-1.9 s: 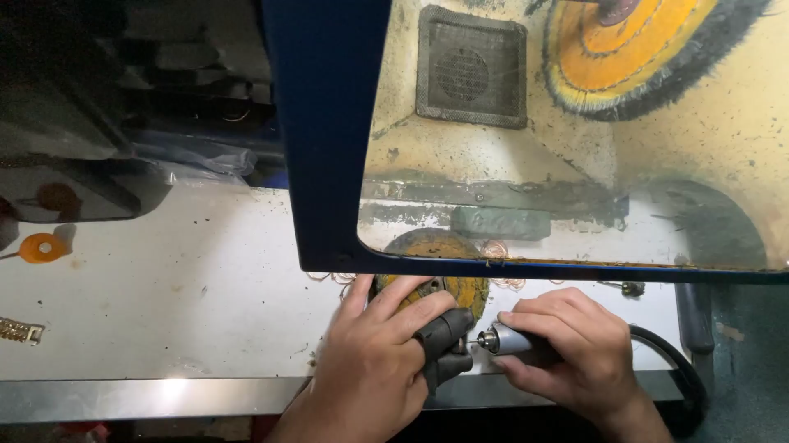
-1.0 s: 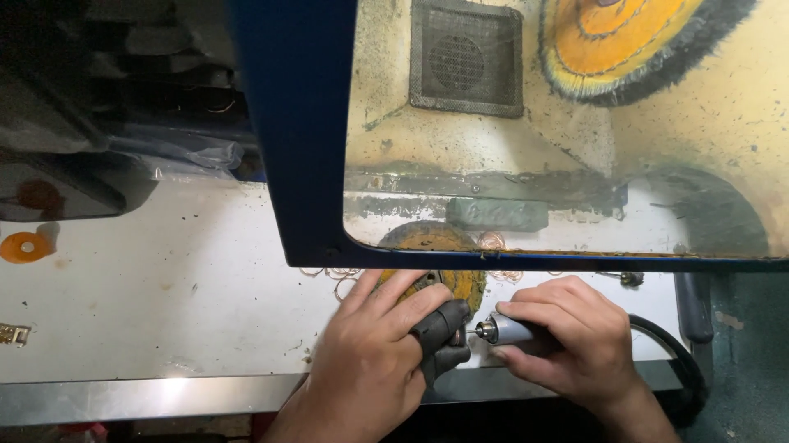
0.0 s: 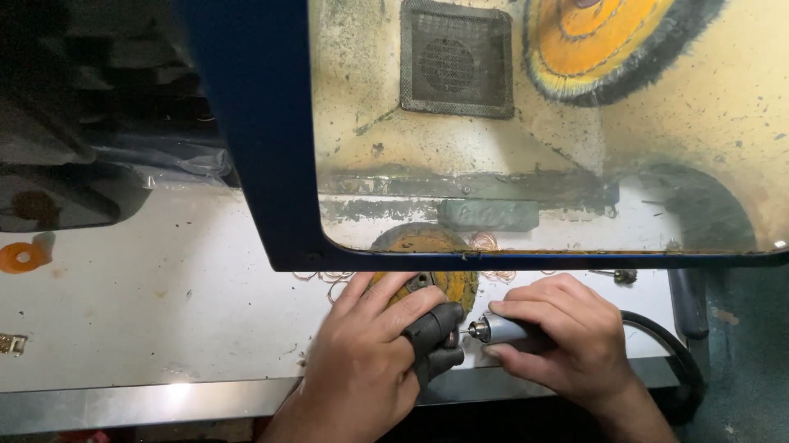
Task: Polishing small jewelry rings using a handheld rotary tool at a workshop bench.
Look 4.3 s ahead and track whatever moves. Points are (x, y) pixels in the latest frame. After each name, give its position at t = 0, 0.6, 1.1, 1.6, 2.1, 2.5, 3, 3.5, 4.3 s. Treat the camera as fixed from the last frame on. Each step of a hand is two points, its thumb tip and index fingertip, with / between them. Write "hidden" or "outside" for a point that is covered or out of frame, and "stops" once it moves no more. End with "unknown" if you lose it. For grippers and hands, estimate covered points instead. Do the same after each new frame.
handheld rotary tool: (508, 329) (507, 331) (507, 328) (507, 331) (506, 330) (507, 329) (506, 331) (506, 328) (585, 310)
small rose-gold ring: (452, 337) (453, 338) (453, 337) (454, 338) (454, 338) (454, 336) (453, 337) (455, 337) (376, 310)
left hand: (431, 340)/(452, 318) (429, 342)/(449, 320) (427, 344)/(450, 317) (426, 342)/(448, 321) (427, 340)/(445, 320) (410, 348)/(440, 320) (422, 342)/(447, 319) (423, 345)/(439, 329) (379, 337)/(365, 293)
right hand: (487, 348)/(496, 308) (489, 350)/(495, 309) (488, 349)/(496, 309) (488, 351)/(495, 309) (488, 350)/(494, 308) (486, 346)/(494, 309) (487, 348)/(493, 310) (486, 346)/(494, 309) (552, 308)/(590, 285)

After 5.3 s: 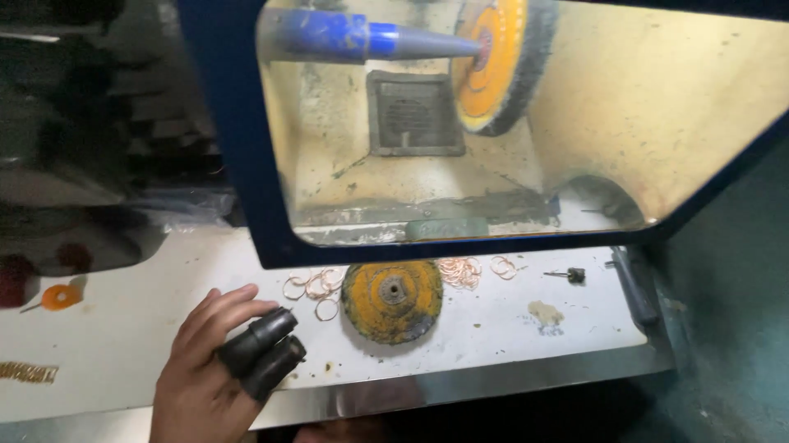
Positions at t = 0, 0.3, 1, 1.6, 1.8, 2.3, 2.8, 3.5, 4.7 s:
small rose-gold ring: (499, 265) (499, 265) (506, 270) (416, 314) (414, 310) (413, 324) (412, 336) stops
small rose-gold ring: (507, 271) (507, 271) (507, 271) (507, 271) (507, 271) (507, 271) (507, 271) hidden (425, 331)
left hand: (288, 357)/(282, 320) (288, 354)/(272, 313) (355, 352)/(345, 304) (364, 367)/(337, 303) (397, 371)/(401, 329) (405, 372)/(409, 338) (390, 358)/(395, 315) (403, 360)/(406, 329) (409, 346)/(409, 326)

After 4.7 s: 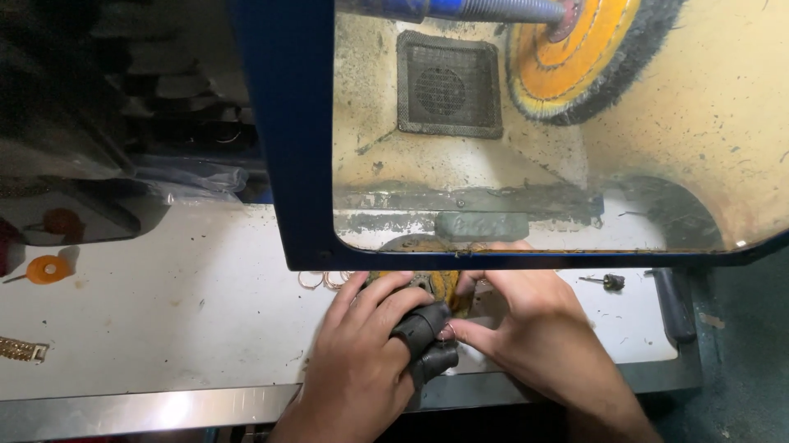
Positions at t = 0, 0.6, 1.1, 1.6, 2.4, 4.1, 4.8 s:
small rose-gold ring: (441, 336) (440, 339) (441, 336) (441, 337) (439, 343) (433, 343) (464, 299)
small rose-gold ring: (448, 331) (450, 332) (447, 331) (445, 334) (441, 343) (438, 344) (471, 301)
left hand: (432, 349)/(432, 326) (420, 352)/(423, 333) (415, 350)/(420, 340) (407, 350)/(425, 339) (422, 354)/(429, 340) (431, 359)/(428, 332) (478, 318)/(447, 289)
right hand: (447, 333)/(468, 298) (462, 346)/(450, 331) (456, 334)/(462, 342) (451, 341)/(455, 340) (466, 344)/(465, 329) outside/(535, 406) (527, 292)/(547, 269)

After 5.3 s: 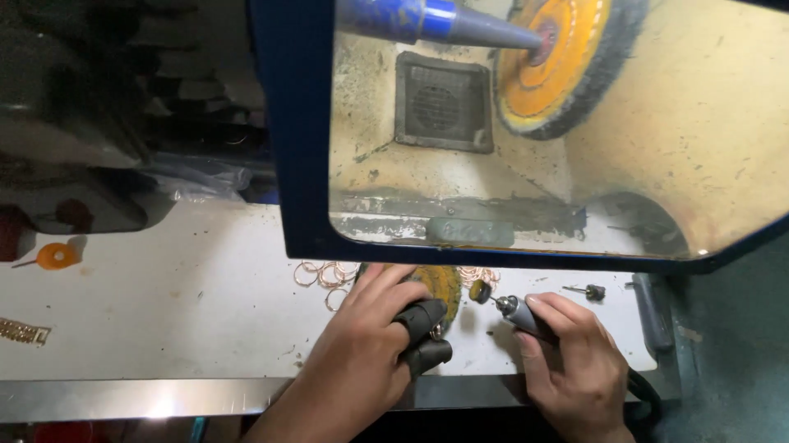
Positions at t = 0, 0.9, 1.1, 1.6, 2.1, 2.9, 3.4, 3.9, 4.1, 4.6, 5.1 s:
handheld rotary tool: (530, 320) (490, 335) stops
left hand: (429, 344)/(432, 321) (406, 346)/(431, 324) (402, 348)/(420, 336) (404, 343)/(424, 325) (415, 342)/(432, 321) (426, 342)/(432, 323) (419, 342)/(433, 321) (419, 342)/(429, 325) (412, 343)/(429, 324) (401, 347)/(422, 329) (402, 347)/(428, 323)
right hand: (526, 332)/(535, 301) (467, 352)/(481, 320) stops

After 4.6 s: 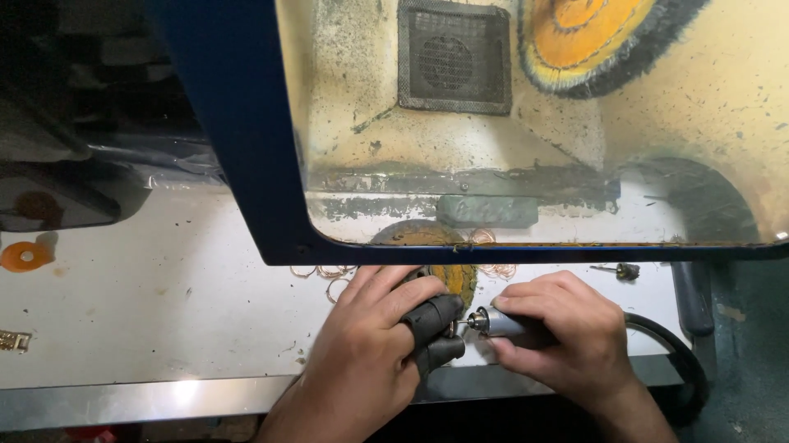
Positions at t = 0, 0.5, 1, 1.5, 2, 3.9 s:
handheld rotary tool: (507, 324) (506, 325) (507, 325) (508, 324) (548, 318) hidden
left hand: (409, 342)/(433, 322) (411, 342)/(439, 316) (407, 344)/(431, 324) (410, 344)/(430, 324) (438, 346)/(446, 323) (330, 341)/(314, 292)
right hand: (484, 338)/(497, 305) (486, 345)/(497, 309) (487, 341)/(497, 307) (487, 341)/(498, 307) (515, 332)/(544, 298) (476, 397)/(487, 406)

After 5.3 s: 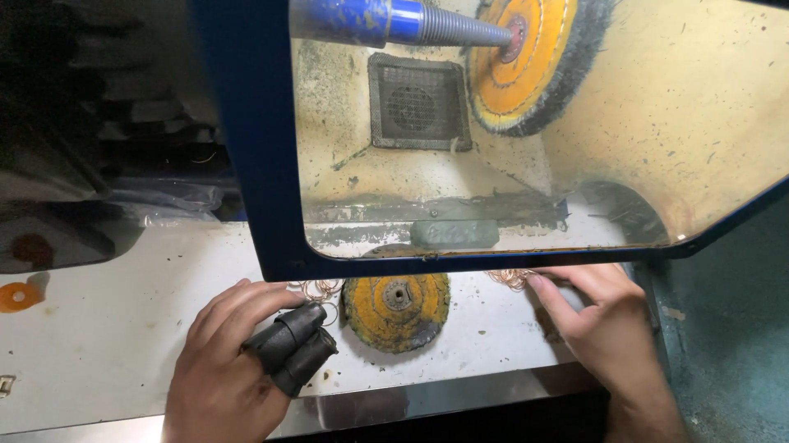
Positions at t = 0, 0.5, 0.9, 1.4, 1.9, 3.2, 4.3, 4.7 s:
small rose-gold ring: hidden hidden hidden (415, 311) hidden (422, 340) stops
small rose-gold ring: hidden hidden hidden (435, 318) hidden (436, 292) (440, 308) (424, 333)
left hand: (321, 353)/(301, 301) (311, 348)/(305, 304) (306, 350)/(307, 303) (319, 359)/(306, 306) (394, 381)/(416, 335) (397, 385)/(378, 318) (401, 362)/(408, 326) (400, 363)/(405, 331)
right hand: (536, 282)/(539, 272) (525, 266)/(530, 241) (548, 271)/(570, 275) (437, 323)/(426, 286) (448, 321)/(441, 296) (421, 330)/(412, 321) (447, 309)/(445, 299) (437, 345)/(437, 337)

